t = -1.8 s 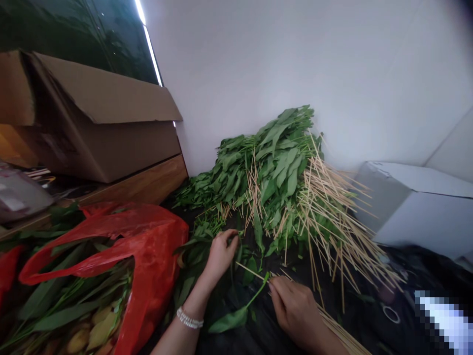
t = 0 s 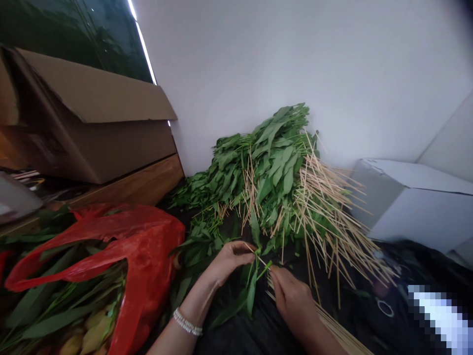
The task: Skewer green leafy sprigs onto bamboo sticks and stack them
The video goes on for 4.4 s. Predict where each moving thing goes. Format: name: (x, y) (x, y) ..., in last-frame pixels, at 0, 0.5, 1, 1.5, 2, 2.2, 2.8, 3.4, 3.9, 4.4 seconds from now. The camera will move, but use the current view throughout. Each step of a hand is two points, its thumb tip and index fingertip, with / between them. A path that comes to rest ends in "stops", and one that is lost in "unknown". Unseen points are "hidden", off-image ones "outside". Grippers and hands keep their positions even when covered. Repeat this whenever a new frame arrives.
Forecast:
bamboo skewer with leafy sprigs: (265, 264) (263, 263) (250, 287) (251, 285) (263, 261) stops
green leafy sprig: (252, 283) (249, 287) (246, 313) (245, 315) (252, 293) (253, 292) (253, 293) (254, 293) (252, 295) (253, 298)
left hand: (256, 257)/(256, 250) (260, 263)/(258, 257) (232, 230)/(237, 232) (239, 249)/(242, 239) (240, 236)/(241, 232) (242, 237)/(244, 233) (242, 238)/(242, 236) (244, 241)/(245, 240) (245, 239)/(245, 236) (247, 242)/(246, 242)
right hand: (277, 277)/(267, 269) (278, 280)/(267, 269) (267, 295)/(264, 300) (266, 294)/(262, 297) (278, 277)/(269, 270) (279, 277)/(271, 269) (279, 276)/(270, 268) (280, 278)/(270, 268) (278, 277)/(268, 270) (278, 279)/(268, 272)

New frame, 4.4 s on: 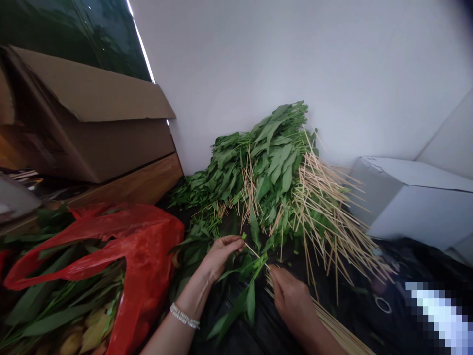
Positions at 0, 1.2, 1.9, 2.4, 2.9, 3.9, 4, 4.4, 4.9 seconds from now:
bamboo skewer with leafy sprigs: (262, 260) (261, 258) (246, 286) (248, 282) (254, 269) (262, 259) stops
green leafy sprig: (231, 264) (236, 280) hidden hidden hidden hidden hidden hidden hidden
green leafy sprig: hidden hidden (243, 251) (240, 248) (241, 242) (227, 262) stops
left hand: (245, 241)/(244, 240) (258, 252)/(257, 254) (239, 243)/(242, 239) (238, 256)/(241, 250) (238, 237)/(240, 234) (242, 238)/(244, 238) (242, 239)/(243, 238) (242, 240)/(242, 239) (243, 242)/(241, 241)
right hand: (276, 277)/(266, 269) (275, 275)/(265, 266) (266, 297)/(258, 293) (268, 293)/(259, 290) (270, 284)/(263, 285) (276, 275)/(269, 273) (276, 275)/(269, 273) (276, 276)/(269, 275) (275, 277)/(268, 278)

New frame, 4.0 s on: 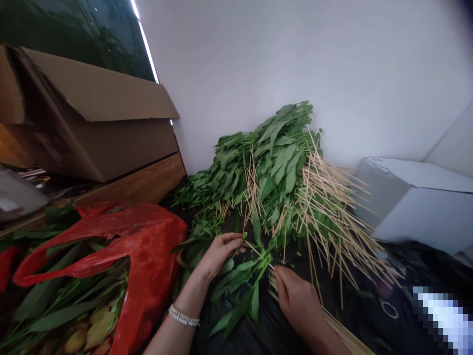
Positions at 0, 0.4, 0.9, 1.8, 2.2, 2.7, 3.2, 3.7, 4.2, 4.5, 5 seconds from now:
bamboo skewer with leafy sprigs: (265, 259) (264, 260) (264, 261) (264, 262) (262, 260) (252, 278) (252, 278) (247, 287) (248, 284) (257, 271) (263, 257)
green leafy sprig: (230, 262) (230, 263) (232, 264) (232, 268) (237, 274) hidden hidden hidden hidden hidden hidden
green leafy sprig: hidden hidden hidden hidden hidden (242, 243) (231, 247) (237, 246) (233, 244) (225, 233) (233, 237)
left hand: (245, 239)/(246, 238) (245, 240)/(245, 239) (246, 243)/(244, 241) (248, 245)/(246, 244) (247, 242)/(251, 245) (228, 230)/(225, 224) (233, 253)/(245, 245) (235, 233)/(237, 234) (232, 247)/(233, 237) (229, 233)/(229, 228) (239, 238)/(242, 232)
right hand: (279, 276)/(272, 274) (279, 277)/(272, 276) (278, 278)/(271, 279) (279, 279)/(270, 278) (277, 279)/(268, 277) (270, 290)/(264, 294) (271, 290)/(264, 293) (270, 298)/(261, 298) (270, 295)/(261, 295) (275, 290)/(266, 282) (279, 277)/(271, 271)

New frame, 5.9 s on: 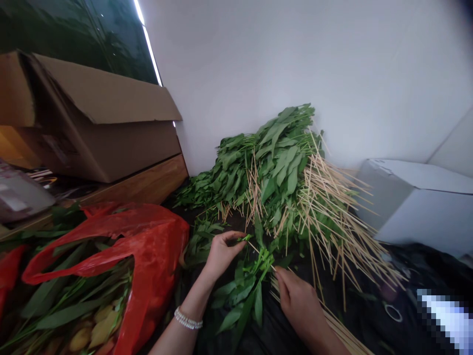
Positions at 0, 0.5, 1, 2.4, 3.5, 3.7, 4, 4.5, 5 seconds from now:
bamboo skewer with leafy sprigs: (265, 259) (265, 259) (265, 259) (265, 257) (272, 252) (272, 252) (272, 252) (271, 254) (266, 258)
green leafy sprig: (241, 243) (242, 247) (242, 254) (252, 265) hidden hidden hidden hidden hidden
left hand: (247, 243)/(247, 237) (248, 241)/(250, 236) (236, 232)/(235, 222) (256, 255)/(259, 254) (246, 256)/(252, 243) (255, 266)/(258, 257) (246, 245)/(248, 241) (219, 222)/(218, 214) (243, 238)/(241, 227)
right hand: (281, 278)/(272, 271) (279, 276)/(271, 273) (279, 276)/(272, 275) (279, 276)/(271, 278) (285, 271)/(282, 272) (285, 270)/(282, 273) (285, 271)/(282, 274) (284, 272)/(281, 275) (280, 276)/(275, 279)

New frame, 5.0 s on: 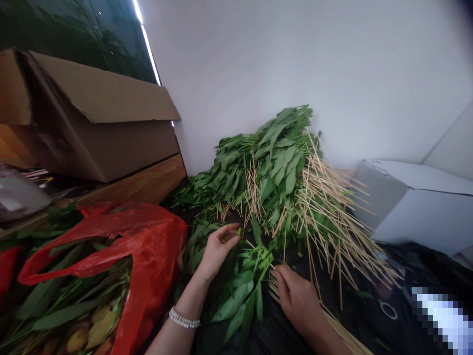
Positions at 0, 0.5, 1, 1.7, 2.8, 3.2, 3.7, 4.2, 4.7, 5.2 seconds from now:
bamboo skewer with leafy sprigs: (264, 257) (264, 257) (264, 258) (264, 258) (264, 259) (265, 257) (264, 255) (261, 257) (244, 294) (245, 291)
green leafy sprig: (234, 250) (236, 254) (237, 254) (240, 253) (244, 255) (243, 255) (246, 262) (234, 275) hidden hidden
left hand: (241, 237)/(240, 227) (247, 241)/(245, 236) (248, 243)/(246, 238) (246, 241)/(247, 237) (247, 244)/(251, 241) (247, 243)/(249, 240) (253, 250)/(256, 247) (240, 237)/(253, 250) (237, 237)/(242, 238) (243, 269)/(253, 265)
right hand: (278, 275)/(273, 279) (278, 275)/(273, 278) (277, 275)/(274, 281) (277, 275)/(273, 279) (276, 276)/(271, 281) (277, 274)/(273, 279) (277, 273)/(273, 279) (279, 281)/(270, 277) (269, 305)/(262, 304) (269, 302)/(262, 300)

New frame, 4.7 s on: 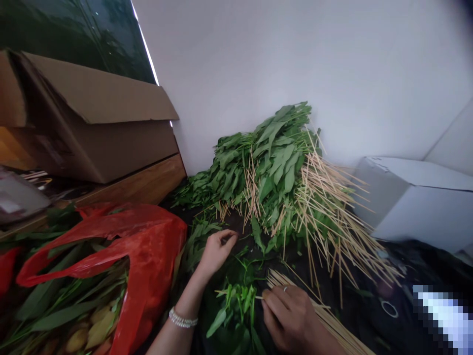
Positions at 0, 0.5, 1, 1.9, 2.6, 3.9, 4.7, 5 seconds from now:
bamboo skewer with leafy sprigs: (242, 294) (244, 291) (253, 267) (261, 256) (261, 256) (260, 258) (257, 259) (241, 287)
green leafy sprig: (248, 266) (247, 264) (238, 247) (234, 267) (231, 263) (231, 267) (231, 269) hidden
left hand: (236, 237)/(240, 238) (241, 269)/(252, 265) (241, 238)/(243, 234) (247, 254)/(247, 246) (242, 240)/(245, 238) (246, 244)/(248, 249) (239, 235)/(245, 241) (242, 240)/(242, 241)
right hand: (268, 305)/(261, 303) (267, 302)/(261, 300) (273, 285)/(267, 287) (278, 275)/(272, 275) (278, 276)/(271, 274) (276, 277)/(270, 277) (275, 280)/(269, 282) (268, 298)/(261, 299)

